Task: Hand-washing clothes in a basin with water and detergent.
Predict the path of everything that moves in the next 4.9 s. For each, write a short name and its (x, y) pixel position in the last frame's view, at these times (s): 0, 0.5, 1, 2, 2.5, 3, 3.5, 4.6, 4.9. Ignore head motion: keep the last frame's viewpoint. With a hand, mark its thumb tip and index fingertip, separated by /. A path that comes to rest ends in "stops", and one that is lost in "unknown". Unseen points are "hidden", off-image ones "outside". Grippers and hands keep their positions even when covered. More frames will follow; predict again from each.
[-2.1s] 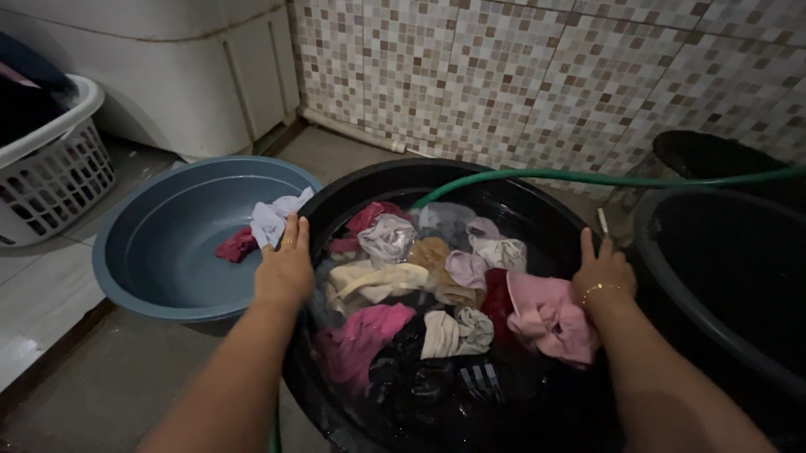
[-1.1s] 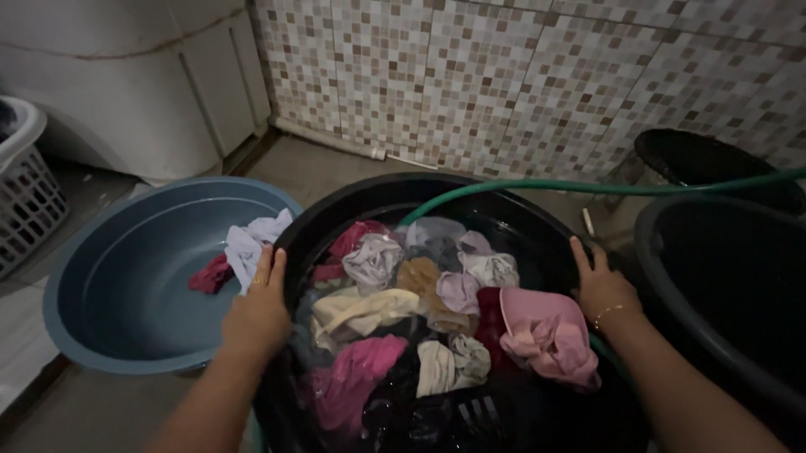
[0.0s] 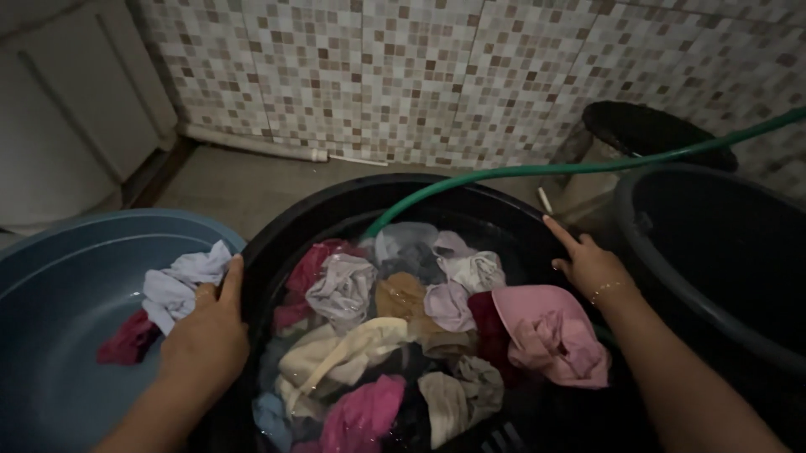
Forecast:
small cream ribbed cloth: (443, 405) (443, 405) (443, 405) (443, 405) (443, 405) (443, 405) (443, 405) (459, 397) (435, 437)
black garment: (403, 377) (403, 377) (403, 377) (403, 377) (403, 377) (403, 377) (407, 368) outside outside
left hand: (236, 321)/(232, 257) (246, 308)/(243, 250) (234, 349)/(228, 282) (245, 353)/(244, 277) (247, 339)/(247, 270) (236, 346)/(233, 281) (214, 362)/(222, 298) (366, 409)/(348, 378) (402, 391)/(415, 390)
right hand: (558, 265)/(550, 217) (558, 264)/(549, 215) (571, 306)/(563, 255) (403, 410)/(423, 343) (429, 383)/(427, 360) (426, 342)/(434, 330) (416, 312)/(412, 299) (445, 301)/(457, 285) (428, 396)/(425, 375)

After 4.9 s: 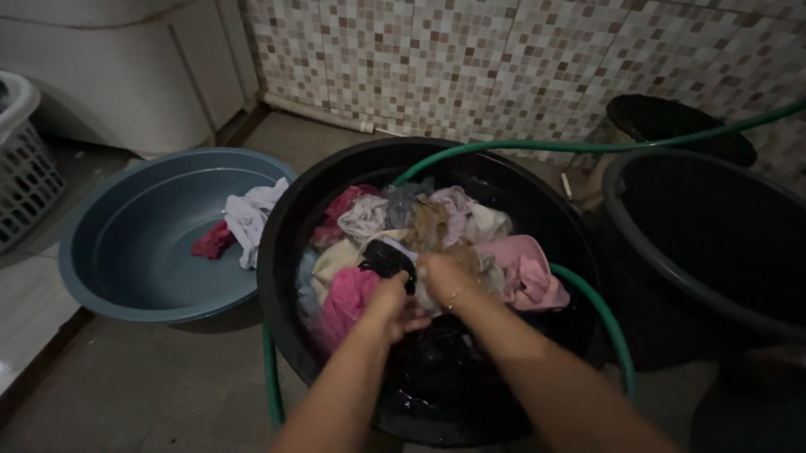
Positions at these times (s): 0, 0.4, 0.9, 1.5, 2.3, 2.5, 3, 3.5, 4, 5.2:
small cream ribbed cloth: (423, 292) (366, 293) (348, 269) (349, 261) (411, 295) (410, 276) (383, 252) (381, 262) (388, 265) (383, 226)
left hand: (406, 273)/(416, 281) (376, 235)/(394, 245) (353, 256)/(365, 249) (344, 232)/(363, 235) (402, 252)/(421, 255) (387, 245)/(393, 247) (373, 250)/(366, 244) (363, 232)/(379, 229) (373, 226)/(385, 229) (407, 178)/(399, 199)
right hand: (423, 270)/(423, 260) (351, 285)/(355, 259) (343, 261)/(345, 255) (329, 253)/(345, 248) (407, 248)/(418, 247) (425, 260)/(438, 238) (397, 256)/(403, 242) (375, 221)/(379, 234) (388, 221)/(393, 227) (411, 178)/(355, 205)

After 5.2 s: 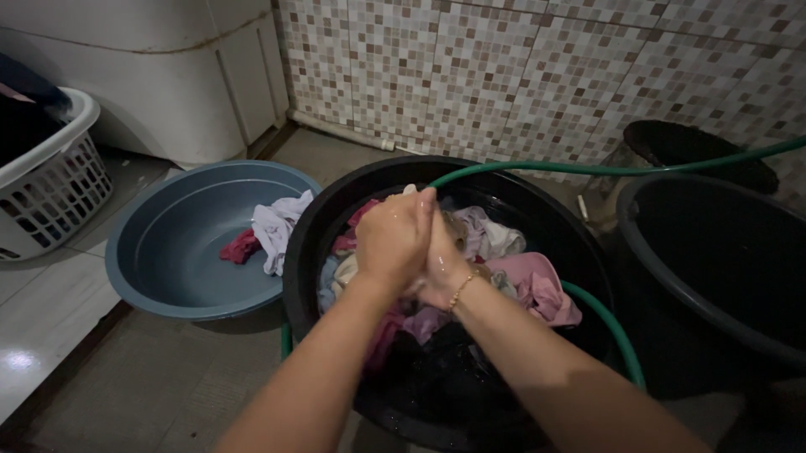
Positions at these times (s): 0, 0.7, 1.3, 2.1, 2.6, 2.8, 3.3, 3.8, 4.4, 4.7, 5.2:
small cream ribbed cloth: (413, 239) (403, 286) (267, 232) (258, 250) stops
black garment: hidden hidden (397, 278) (428, 205) (422, 205) (426, 284) (427, 318) (401, 271) (399, 311) (365, 295) (379, 265)
left hand: (434, 194)/(424, 214) (392, 239)/(396, 251) (335, 243)/(328, 221) (426, 265)/(402, 224) (402, 190)/(393, 165) (408, 276)/(411, 233) (390, 347)/(391, 332) (365, 222)/(361, 219) (382, 264)/(397, 267) (366, 263)/(380, 263) (359, 256)/(365, 254)
right hand: (437, 194)/(381, 219) (413, 247)/(411, 257) (412, 301)/(408, 273) (465, 147)/(460, 133) (518, 178)/(537, 174) (491, 222)/(500, 205) (413, 362)/(400, 328) (430, 216)/(420, 185) (382, 263)/(384, 268) (339, 296)/(356, 294) (360, 258)/(380, 243)

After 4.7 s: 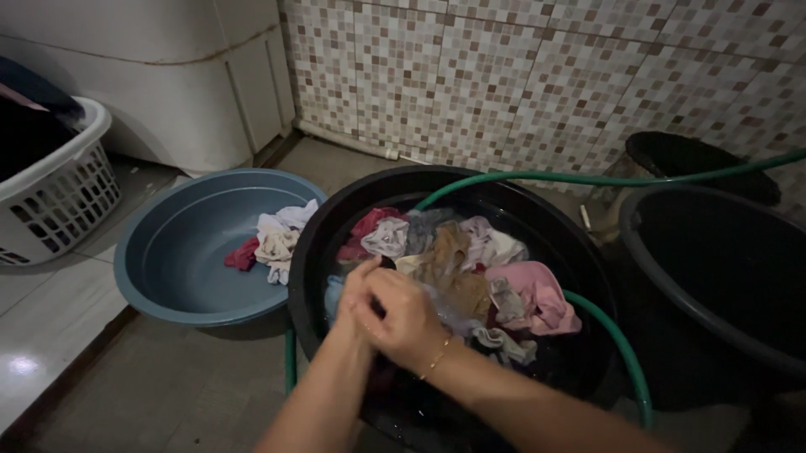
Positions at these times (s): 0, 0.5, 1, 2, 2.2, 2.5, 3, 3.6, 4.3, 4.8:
black garment: (380, 296) (394, 267) (397, 286) (437, 262) (429, 319) (432, 330) (415, 244) (413, 300) (396, 268) (428, 312)
left hand: (380, 266)/(393, 265) (374, 258)/(379, 256) (386, 259)/(393, 265) (405, 276)/(393, 238) (394, 324)/(404, 309) (399, 350)/(404, 337) (380, 196)/(367, 183) (371, 265)/(350, 256) (385, 242)/(407, 255) (408, 282)/(420, 278)
right hand: (357, 295)/(373, 293) (377, 259)/(395, 245) (388, 279)/(394, 271) (481, 246)/(460, 225) (461, 321)/(441, 297) (445, 353)/(432, 342) (411, 307)/(416, 279) (455, 270)/(448, 246) (389, 276)/(394, 257) (421, 253)/(433, 260)

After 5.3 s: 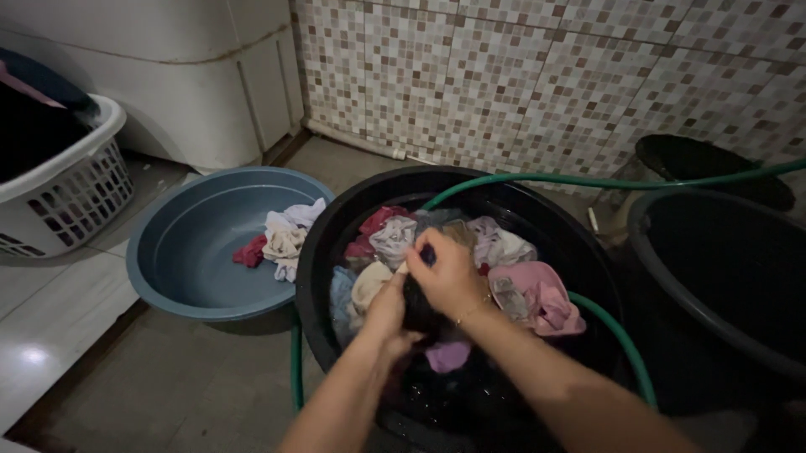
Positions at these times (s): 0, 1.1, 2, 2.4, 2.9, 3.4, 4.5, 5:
black garment: (422, 302) (418, 288) (416, 294) (438, 314) (428, 283) (385, 279) (386, 247) (387, 265)
left hand: (400, 267)/(420, 269) (439, 275)/(409, 243) (415, 268)/(437, 283) (461, 283)/(467, 295) (457, 305)/(439, 286) (397, 252)/(400, 260) (412, 265)/(419, 254) (384, 237)/(385, 247)
right hand: (407, 253)/(418, 254) (425, 293)/(419, 263) (475, 221)/(450, 238) (426, 251)/(428, 248) (406, 233)/(416, 242) (433, 261)/(399, 277) (410, 271)/(395, 295) (425, 273)/(414, 254)

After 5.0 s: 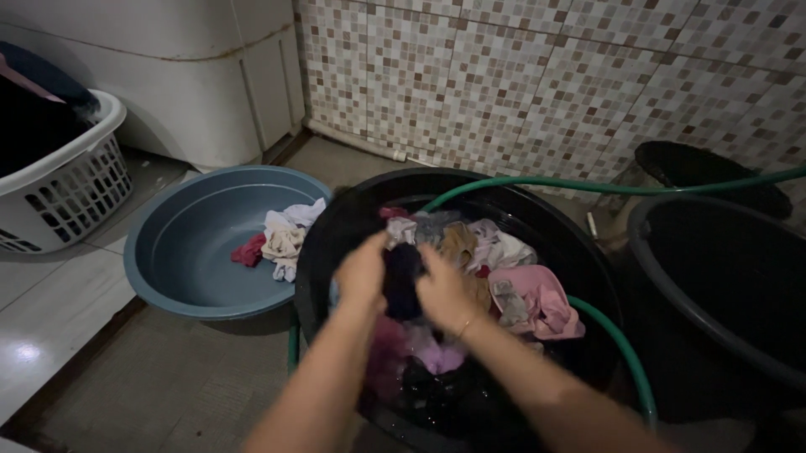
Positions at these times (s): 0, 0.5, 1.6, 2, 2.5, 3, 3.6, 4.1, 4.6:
black garment: (388, 262) (392, 285) (401, 254) (380, 270) (254, 178) (261, 255) stops
bright pink garment: (385, 352) (385, 352) (385, 352) (385, 352) (385, 352) (385, 352) (386, 314) (388, 317) (360, 307)
lavender garment: (437, 354) (437, 354) (437, 354) (437, 354) (437, 354) (426, 347) (430, 316) (432, 312) (423, 317)
left hand: (385, 233)/(386, 244) (406, 263)/(412, 266) (429, 270)/(400, 248) (412, 275)/(393, 255) (290, 234)/(252, 203) (391, 288)/(400, 265) (392, 253)/(388, 250) (386, 288)/(373, 275) (403, 340)/(407, 326)
right hand: (425, 271)/(414, 251) (414, 258)/(421, 229) (425, 271)/(401, 283) (420, 289)/(414, 288) (438, 283)/(439, 262) (423, 318)/(430, 314) (452, 298)/(438, 280) (465, 230)/(457, 226) (469, 330)/(465, 325)

